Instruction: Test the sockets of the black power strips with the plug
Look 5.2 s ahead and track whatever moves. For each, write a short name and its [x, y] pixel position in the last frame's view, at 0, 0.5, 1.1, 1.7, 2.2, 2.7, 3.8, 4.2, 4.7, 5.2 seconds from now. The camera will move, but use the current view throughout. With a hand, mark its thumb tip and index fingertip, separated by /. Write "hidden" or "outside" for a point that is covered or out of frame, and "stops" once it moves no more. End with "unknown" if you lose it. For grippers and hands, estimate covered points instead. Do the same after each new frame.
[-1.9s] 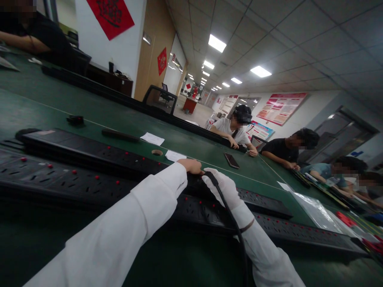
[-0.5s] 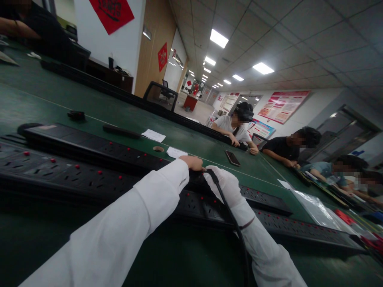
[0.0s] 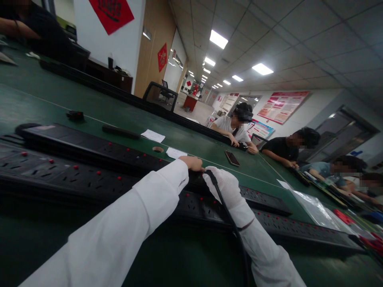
black plug with cable: [203, 175] [202, 174] [203, 175] [207, 177] [207, 176] [207, 177] [200, 178] [197, 179] [217, 186] [225, 187]
black power strip with label: [158, 163] [157, 163] [157, 163] [158, 168] [157, 168] [158, 169] [159, 170] [159, 169] [184, 176] [184, 174]
left hand: [206, 171]/[199, 169] [206, 171]/[198, 169] [204, 170]/[198, 169] [191, 165]/[185, 164] [195, 166]/[185, 167] [195, 166]/[184, 166] [193, 179]/[193, 177] [180, 185]/[190, 178] [209, 196]/[217, 180] [207, 196]/[212, 179]
right hand: [207, 174]/[207, 170] [205, 176]/[206, 170] [204, 178]/[205, 169] [205, 177]/[206, 170] [205, 177]/[207, 170] [205, 177]/[206, 170] [205, 178]/[202, 172] [205, 178]/[203, 173] [227, 186]/[224, 180] [231, 187]/[229, 177]

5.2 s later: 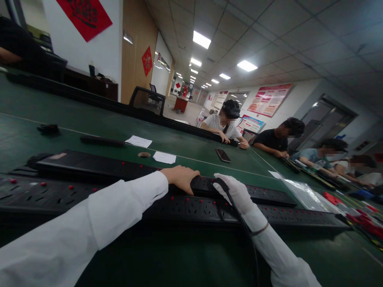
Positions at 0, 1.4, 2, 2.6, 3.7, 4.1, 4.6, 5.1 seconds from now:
black plug with cable: [212, 185] [220, 184] [200, 185] stops
right hand: [218, 184]/[216, 175] [223, 182]/[222, 172] [207, 177]/[206, 166] [206, 179]/[205, 169] [205, 180]/[204, 168] stops

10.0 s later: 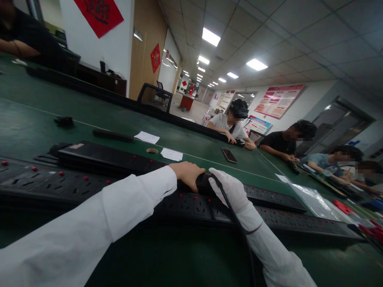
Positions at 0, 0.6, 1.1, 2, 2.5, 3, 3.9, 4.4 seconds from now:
black plug with cable: [205, 183] [204, 183] [205, 183] [207, 181] [214, 180] stops
left hand: [198, 194]/[203, 176] [198, 194]/[204, 177] [198, 194]/[205, 176] [205, 188]/[204, 174] [198, 168]/[193, 169] stops

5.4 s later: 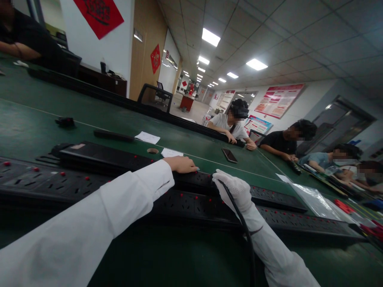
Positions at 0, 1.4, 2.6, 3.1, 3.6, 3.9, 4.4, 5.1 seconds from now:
black plug with cable: [217, 183] [203, 175] [198, 178] [198, 176] [196, 175] [197, 175] [196, 176] [195, 179]
right hand: [218, 181]/[215, 175] [207, 177]/[205, 167] [202, 177]/[199, 167] [203, 178]/[200, 168] [201, 178]/[200, 165] [202, 179]/[199, 165] [200, 180]/[199, 166] [199, 182]/[194, 172]

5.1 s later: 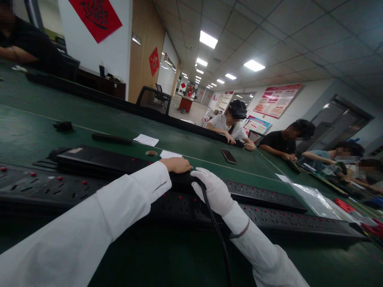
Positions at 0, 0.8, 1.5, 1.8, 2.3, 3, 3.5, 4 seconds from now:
black plug with cable: [193, 180] [194, 179] [201, 182] [214, 185] [220, 187] [224, 187] [225, 185] [230, 184]
black power strip with label: [180, 179] [180, 179] [184, 179] [196, 183] [202, 185] stops
left hand: [193, 167]/[188, 170] [192, 167]/[187, 169] [193, 165]/[189, 169] [193, 166]/[189, 169] [201, 177]/[196, 174] [202, 191]/[202, 177] stops
right hand: [196, 183]/[191, 173] [197, 178]/[192, 176] [201, 179]/[199, 179] [213, 183]/[209, 181] [224, 184]/[219, 182] [225, 183]/[221, 179] [228, 181]/[224, 176] [229, 179]/[228, 168]

